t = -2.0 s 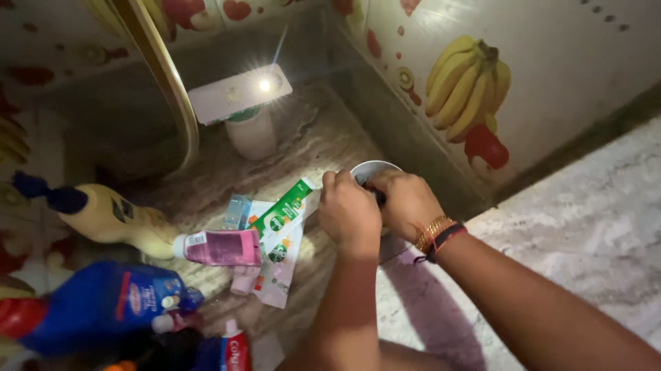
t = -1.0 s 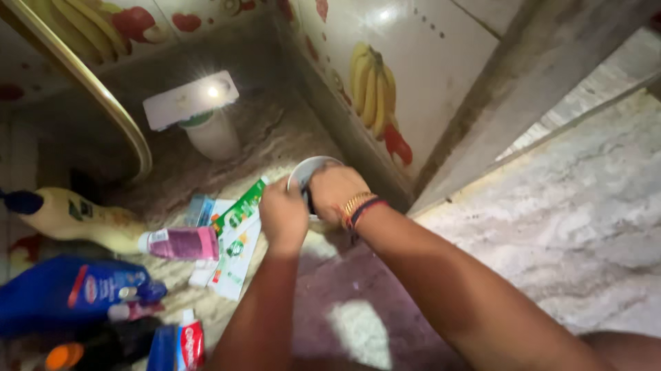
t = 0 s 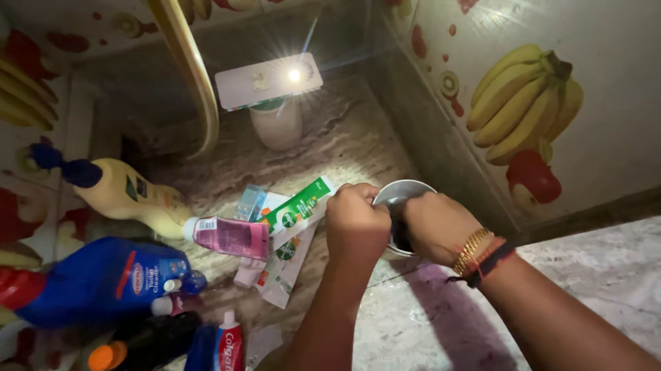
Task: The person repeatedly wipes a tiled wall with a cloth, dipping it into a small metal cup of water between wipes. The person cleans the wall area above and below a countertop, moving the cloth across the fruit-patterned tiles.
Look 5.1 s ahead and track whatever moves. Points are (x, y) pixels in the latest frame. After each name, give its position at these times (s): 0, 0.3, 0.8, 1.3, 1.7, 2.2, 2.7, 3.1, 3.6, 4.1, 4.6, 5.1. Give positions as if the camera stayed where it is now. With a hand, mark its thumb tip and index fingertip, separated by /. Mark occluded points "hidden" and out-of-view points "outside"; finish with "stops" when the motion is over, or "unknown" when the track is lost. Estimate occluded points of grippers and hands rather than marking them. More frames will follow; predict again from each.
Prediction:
grey cloth: (399, 222) (418, 208) (442, 190) (421, 195) (421, 200) (418, 203) (414, 208) (411, 212) (401, 214) (403, 210) (412, 186) (419, 181)
left hand: (376, 204)/(379, 193) (386, 202)/(391, 176) (416, 201)/(411, 181) (416, 200)/(409, 172) (412, 202)/(412, 177) (387, 168)/(411, 197) (413, 178)/(402, 205) (396, 182)/(393, 200) (388, 188)/(388, 190) (389, 186)/(390, 187) (419, 193)/(405, 180) (415, 186)/(408, 169)
right hand: (412, 229)/(406, 225) (438, 203)/(414, 185) (468, 191)/(458, 182) (421, 235)/(448, 181) (433, 210)/(427, 175) (421, 212)/(412, 183) (401, 227)/(395, 195) (399, 219)/(397, 198) (400, 215)/(404, 210) (400, 209)/(408, 208) (417, 206)/(413, 165) (429, 188)/(425, 183)

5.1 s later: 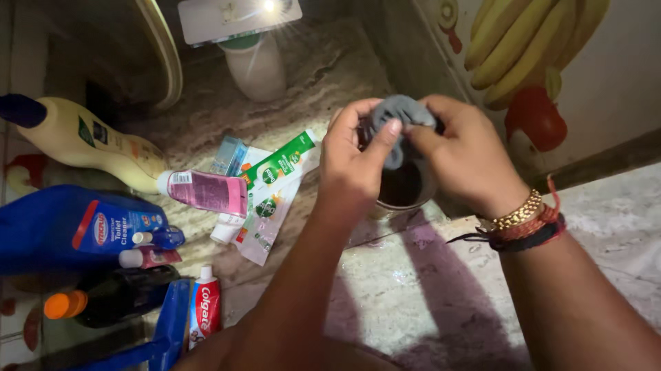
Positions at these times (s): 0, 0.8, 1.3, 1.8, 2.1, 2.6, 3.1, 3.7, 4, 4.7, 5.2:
grey cloth: (401, 122) (391, 107) (418, 88) (396, 123) (381, 117) hidden hidden hidden hidden hidden hidden
left hand: (395, 127)/(389, 107) (381, 109)/(392, 110) (393, 117)/(395, 76) (387, 105)/(389, 73) (340, 86)/(383, 68) outside outside outside outside outside outside
right hand: (412, 131)/(409, 126) (422, 109)/(419, 129) (413, 108)/(393, 91) (410, 146)/(385, 76) (385, 138)/(389, 59) outside unknown

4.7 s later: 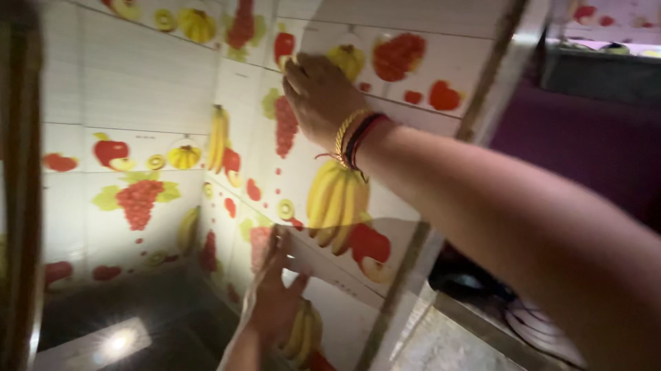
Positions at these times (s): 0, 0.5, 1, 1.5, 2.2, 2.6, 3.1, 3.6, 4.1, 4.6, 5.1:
grey cloth: hidden hidden hidden outside outside outside (371, 122) (388, 109) outside hidden hidden
left hand: (307, 273)/(283, 224) (288, 242)/(260, 210) (285, 225)/(256, 193) (285, 241)/(259, 224) (290, 203)/(268, 179) (350, 151)/(333, 121) (346, 174)/(332, 143) (346, 165)/(335, 142) (388, 116)/(397, 71) (333, 195)/(331, 157) (303, 251)/(304, 223)
right hand: (297, 99)/(284, 69) (317, 186)/(300, 163) (285, 35)/(288, 28) outside (343, 35)/(339, 11) (422, 78)/(401, 21) (399, 174)/(371, 133) (402, 169)/(385, 117) (490, 35)/outside (423, 164)/(400, 122) (375, 287)/(363, 245)

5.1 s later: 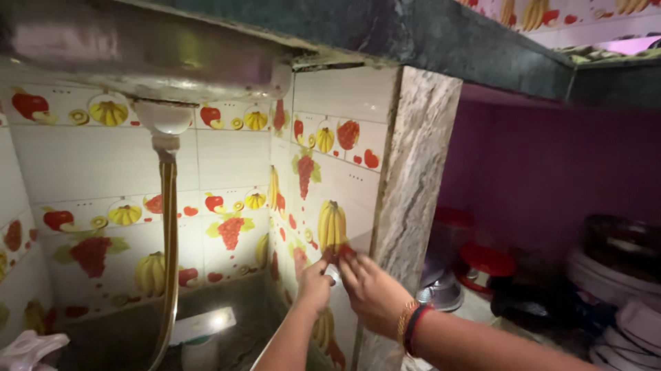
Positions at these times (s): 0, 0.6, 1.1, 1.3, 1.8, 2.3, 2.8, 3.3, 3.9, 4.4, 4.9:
grey cloth: hidden (334, 218) (327, 192) (322, 217) (311, 275) (297, 286) (297, 328) hidden hidden (332, 270) (333, 226)
left hand: (329, 278)/(331, 256) (309, 282)/(314, 269) (306, 292)/(320, 294) (301, 299)/(315, 291) (294, 311)/(312, 304) (285, 317)/(294, 320) (283, 366)/outside outside (285, 345)/(290, 339) (306, 349)/(317, 337) (314, 357)/(317, 331)
right hand: (355, 302)/(348, 270) (332, 265)/(337, 230) (337, 239)/(342, 226) (311, 312)/(315, 264) (313, 312)/(317, 287) (290, 323)/(294, 304) (286, 368)/(290, 357) outside/(319, 369) outside (340, 310)/(338, 281) (348, 249)/(333, 223)

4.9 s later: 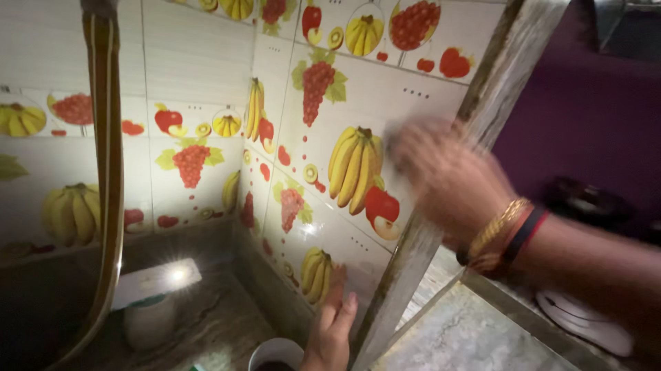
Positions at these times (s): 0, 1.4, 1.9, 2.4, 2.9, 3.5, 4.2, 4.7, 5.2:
grey cloth: (398, 144) (356, 290) (355, 239) (350, 309) (346, 273) (337, 222) (326, 258) (342, 323) hidden
left hand: (350, 296)/(343, 268) (309, 269)/(311, 250) (316, 281)/(319, 265) (315, 283)/(328, 278) (307, 284)/(316, 277) (312, 288)/(312, 270) (314, 296)/(317, 308) (309, 293)/(317, 311) (307, 295)/(313, 307)
right hand: (419, 174)/(397, 140) (358, 342)/(360, 329) (354, 284)/(354, 256) (360, 353)/(354, 323) (341, 325)/(336, 299) (341, 265)/(332, 228) (333, 301)/(332, 270) outside/(356, 356) (328, 350)/(329, 332)

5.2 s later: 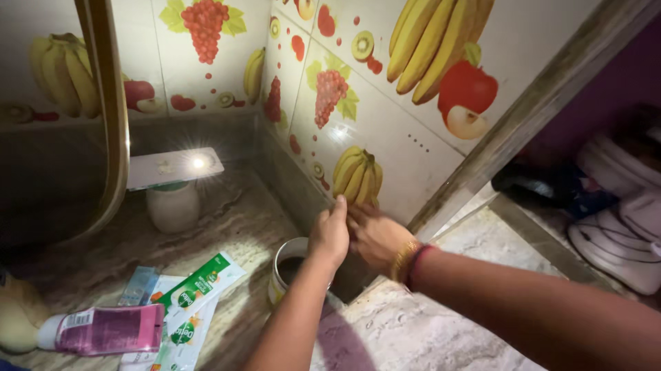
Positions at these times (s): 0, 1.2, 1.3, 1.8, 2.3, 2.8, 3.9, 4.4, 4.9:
grey cloth: hidden (291, 266) (287, 265) (290, 262) (284, 264) (286, 265) (296, 268) (315, 260) (308, 266)
left hand: (340, 195)/(344, 208) (276, 281)/(270, 256) (276, 274)/(274, 250) (278, 266)/(279, 255) (275, 268)/(277, 260) (278, 271)/(278, 265) (279, 273)/(287, 255) (304, 272)/(303, 248) (287, 241)/(311, 252)
right hand: (360, 250)/(360, 233) (299, 286)/(310, 263) (294, 287)/(304, 270) (292, 286)/(290, 262) (286, 283)/(282, 271) (287, 286)/(282, 269) (309, 271)/(311, 263) (328, 260)/(320, 247) (310, 276)/(310, 244)

